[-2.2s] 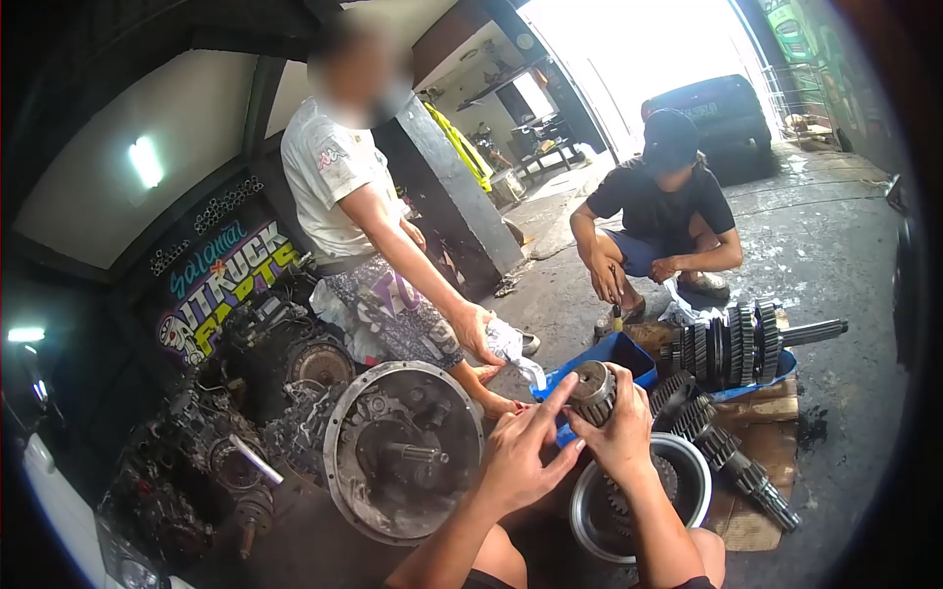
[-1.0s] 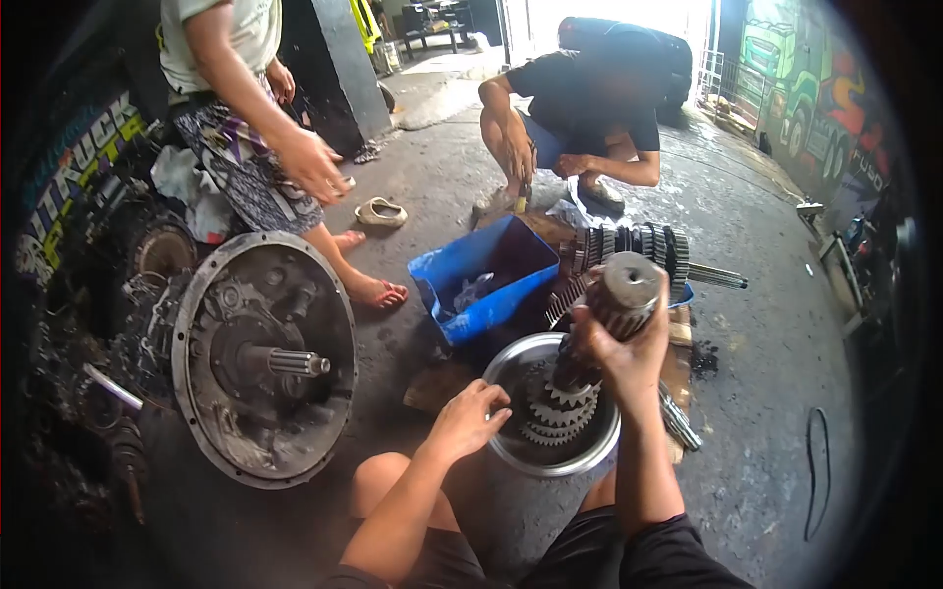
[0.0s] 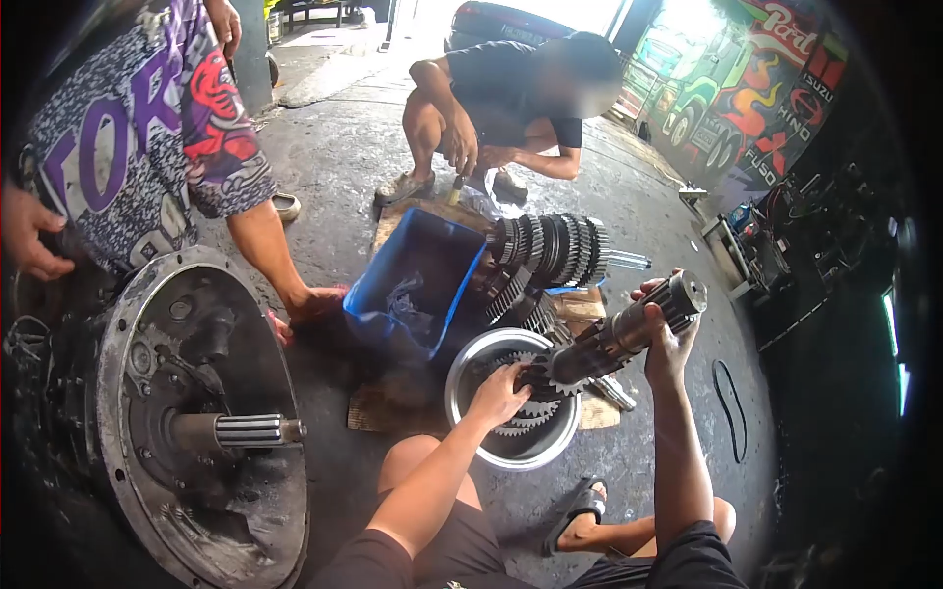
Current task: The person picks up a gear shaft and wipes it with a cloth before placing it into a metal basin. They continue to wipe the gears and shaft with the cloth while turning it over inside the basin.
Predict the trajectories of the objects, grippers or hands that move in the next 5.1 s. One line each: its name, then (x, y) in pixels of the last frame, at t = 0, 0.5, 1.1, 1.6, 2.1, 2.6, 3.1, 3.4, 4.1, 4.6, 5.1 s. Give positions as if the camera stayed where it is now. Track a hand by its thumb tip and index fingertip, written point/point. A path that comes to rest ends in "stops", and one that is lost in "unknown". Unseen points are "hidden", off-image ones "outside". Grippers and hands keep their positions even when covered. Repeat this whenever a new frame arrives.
splined steel gear shaft: (597, 353) (610, 349) (639, 345) (669, 337) (644, 334) (638, 333) (636, 334) (647, 331) (654, 334) (649, 325) (639, 338)
white cloth rag: (483, 202) (483, 202) (483, 202) (483, 202) (483, 202) hidden hidden hidden hidden (474, 215) (545, 255)
left hand: (529, 387)/(527, 365) (511, 346)/(505, 330) (710, 286)/(666, 252) (683, 290)/(643, 267) (721, 197)/(661, 185) (671, 182)/(656, 142) (547, 242)/(520, 222) (681, 305)/(615, 248) (661, 340)/(634, 284) (662, 345)/(634, 286) (653, 345)/(627, 288)
right hand: (651, 306)/(669, 273) (644, 315)/(669, 281) (630, 324)/(641, 280) (535, 240)/(541, 224) (633, 370)/(642, 290) (616, 343)/(637, 279) (614, 339)/(636, 279) (631, 348)/(646, 281) (611, 271)/(600, 242) (549, 206)/(530, 213) (639, 237)/(630, 236)

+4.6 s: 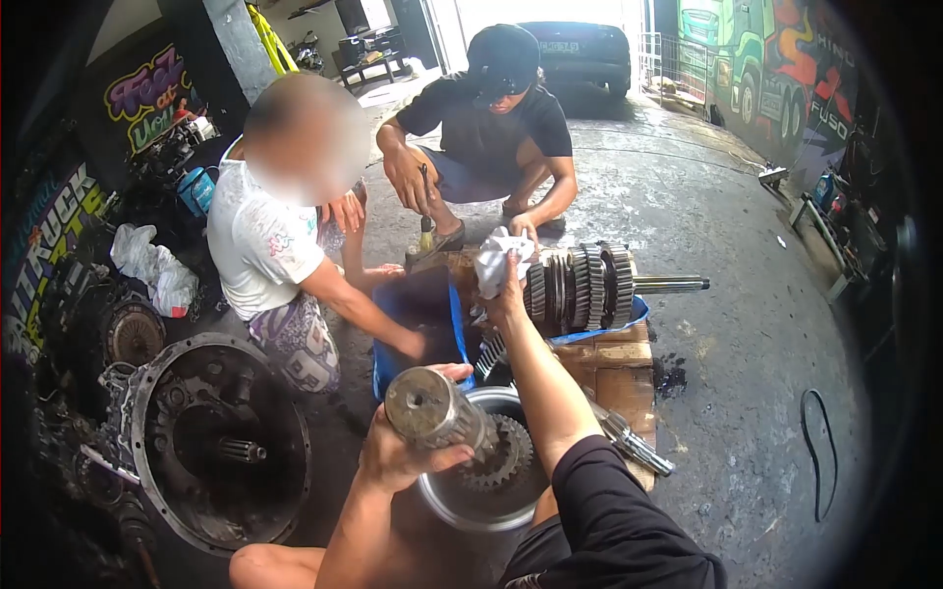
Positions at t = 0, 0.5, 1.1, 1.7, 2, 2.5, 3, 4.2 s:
splined steel gear shaft: (460, 427) (456, 439) (438, 459) (463, 473) (491, 491) (454, 463) (409, 466) (414, 464)
white cloth rag: (501, 259) (541, 306) (386, 434) (469, 398) (490, 444) (449, 410) (451, 425) (435, 420)
left hand: (472, 457)/(456, 372) (469, 452)/(457, 373) (386, 430)/(378, 398) (498, 421)/(471, 365) (472, 444)/(434, 408) (451, 392)/(431, 332) (476, 415)/(471, 372) (449, 407)/(481, 345)
right hand: (510, 250)/(511, 257) (540, 287)/(547, 283) (397, 422)/(387, 385) (461, 369)/(450, 311) (450, 419)/(428, 393) (416, 378)/(414, 374) (510, 356)/(467, 311) (490, 352)/(483, 307)

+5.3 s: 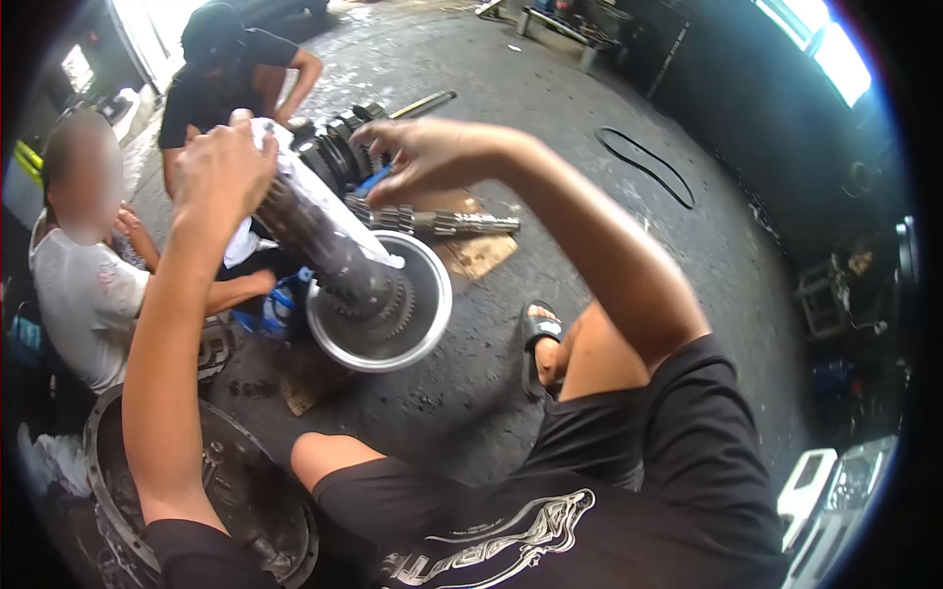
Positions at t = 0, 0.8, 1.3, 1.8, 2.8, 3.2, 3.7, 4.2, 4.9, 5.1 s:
splined steel gear shaft: (317, 243) (269, 285) (302, 241) (307, 213) (329, 221) (327, 224) (328, 228) (329, 233) (311, 238) (311, 240)
white cloth rag: (302, 180) (223, 189) (290, 129) (269, 101) (649, 184) (698, 369) (616, 343) (616, 347) (575, 338) (583, 348)
left hand: (262, 134)/(237, 128) (236, 184)/(220, 171) (303, 126)/(288, 95) (367, 240)/(299, 241) (329, 160)/(281, 157) (323, 168)/(279, 164) unknown
right hand: (372, 202)/(361, 140) (242, 269)/(229, 193) (276, 191)/(279, 152) (276, 112)/(263, 110) (664, 212)/(668, 199) (703, 353)/(699, 353) (631, 365)/(627, 344) (595, 393)/(599, 383) (580, 369)/(569, 361) (607, 366)/(606, 361)

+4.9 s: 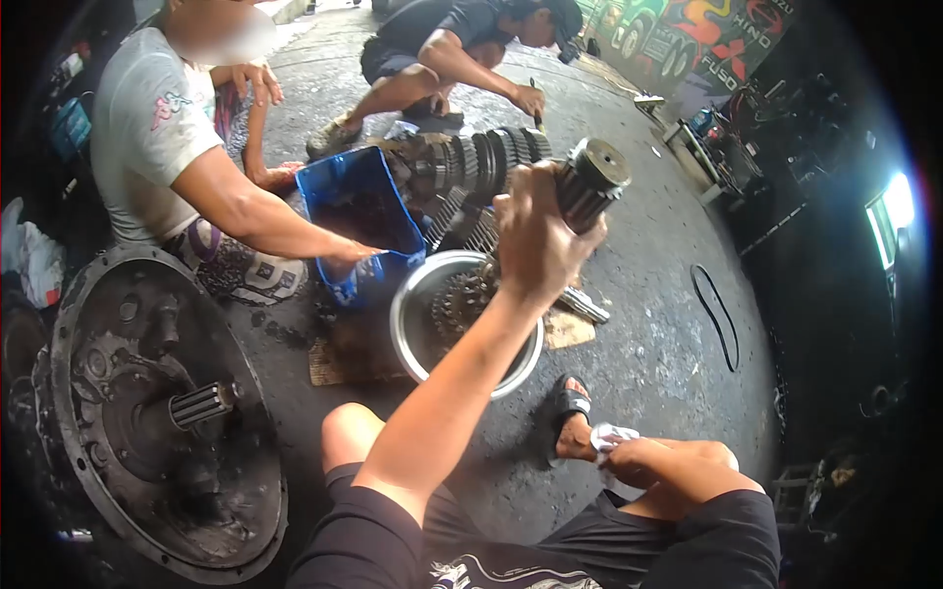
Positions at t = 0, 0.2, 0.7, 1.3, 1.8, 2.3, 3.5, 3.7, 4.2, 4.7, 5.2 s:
splined steel gear shaft: (523, 253) (523, 255) (514, 246) (522, 260) (522, 249) (530, 270) (543, 281) (545, 284) (554, 296) (560, 303) (536, 284)
white cloth rag: (611, 442) (632, 454) (663, 459) (648, 454) (666, 449) (640, 453) (645, 426) (618, 428) (623, 440) (614, 459) (626, 461)
left hand: (596, 218)/(556, 177) (598, 223)/(564, 178) (594, 217)/(558, 174) (597, 221)/(559, 179) (603, 221)/(562, 176) (632, 192)/(608, 155) (649, 201)/(631, 176) (647, 209)/(630, 182) (661, 224)/(647, 196) (660, 226)/(647, 197) (635, 197)/(618, 169)
right hand: (604, 470)/(596, 460) (646, 479)/(642, 474) (654, 501)/(656, 486) (652, 466)/(652, 458) (653, 472)/(666, 458) (630, 492)/(629, 483) (634, 467)/(634, 456) (618, 468)/(619, 459) (639, 472)/(639, 461) (621, 507)/(628, 493) (611, 500)/(616, 490)

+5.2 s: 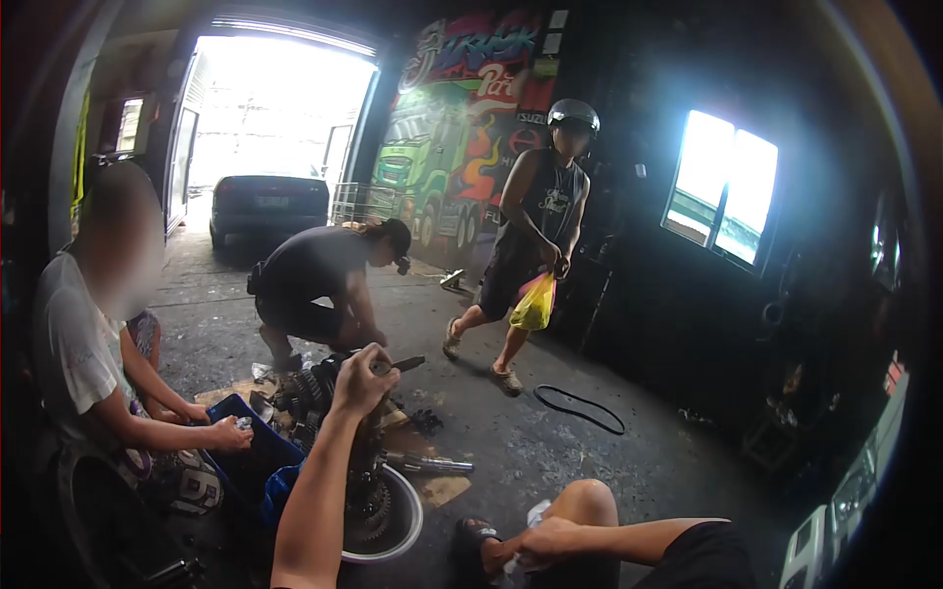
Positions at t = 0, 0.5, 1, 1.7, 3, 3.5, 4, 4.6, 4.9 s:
splined steel gear shaft: (364, 445) (372, 432) (393, 417) (393, 429) (380, 429) (396, 424) (397, 429) (398, 432) (395, 424)
white cloth rag: (530, 537) (572, 408) (466, 393) (427, 468) (431, 481) stops
left hand: (397, 375)/(384, 364) (394, 369)/(380, 357) (379, 367)/(363, 344) (372, 358)/(363, 350) (345, 362)/(338, 346) (349, 353)/(349, 338) (346, 353)/(348, 341) (356, 358)/(343, 346) (369, 372)/(348, 351)
right hand: (524, 560)/(527, 554) (566, 413)/(570, 396) (474, 394)/(472, 388) (438, 481)/(431, 479) (354, 374)/(344, 351) (373, 371)/(368, 355) stops

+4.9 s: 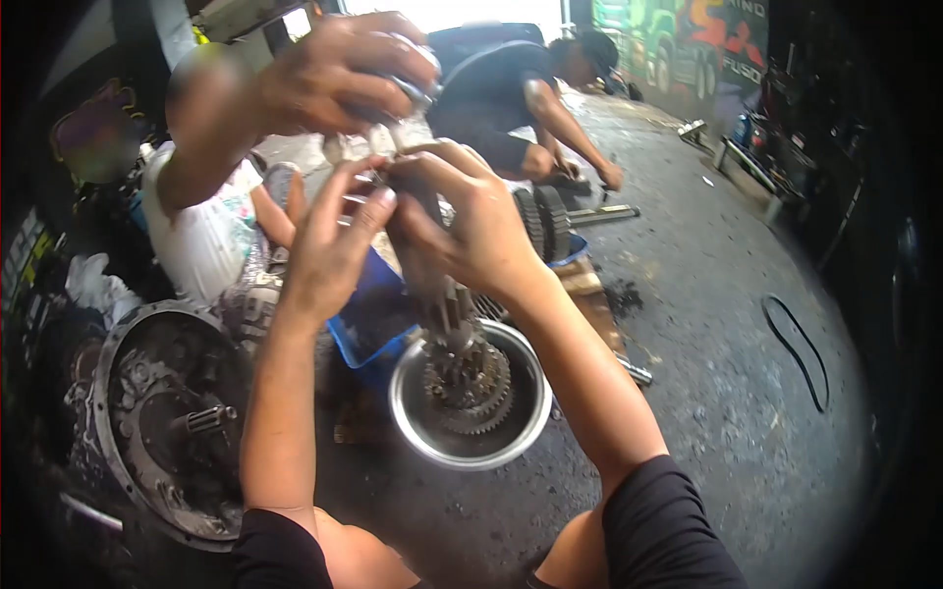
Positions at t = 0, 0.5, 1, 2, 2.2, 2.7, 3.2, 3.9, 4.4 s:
left hand: (391, 196)/(379, 161) (439, 243)/(433, 202) (424, 229)/(412, 187) (443, 258)/(423, 215) (452, 282)/(421, 231) (392, 282)/(406, 262) (397, 291)/(411, 266) (439, 271)/(422, 239) (439, 271)/(418, 239)
right hand: (407, 201)/(397, 165) (422, 196)/(444, 139) (453, 202)/(442, 119) (377, 216)/(394, 170) (391, 239)/(421, 188) (442, 198)/(432, 215) (481, 275)/(455, 261) (464, 286)/(469, 279) (459, 288)/(466, 278)

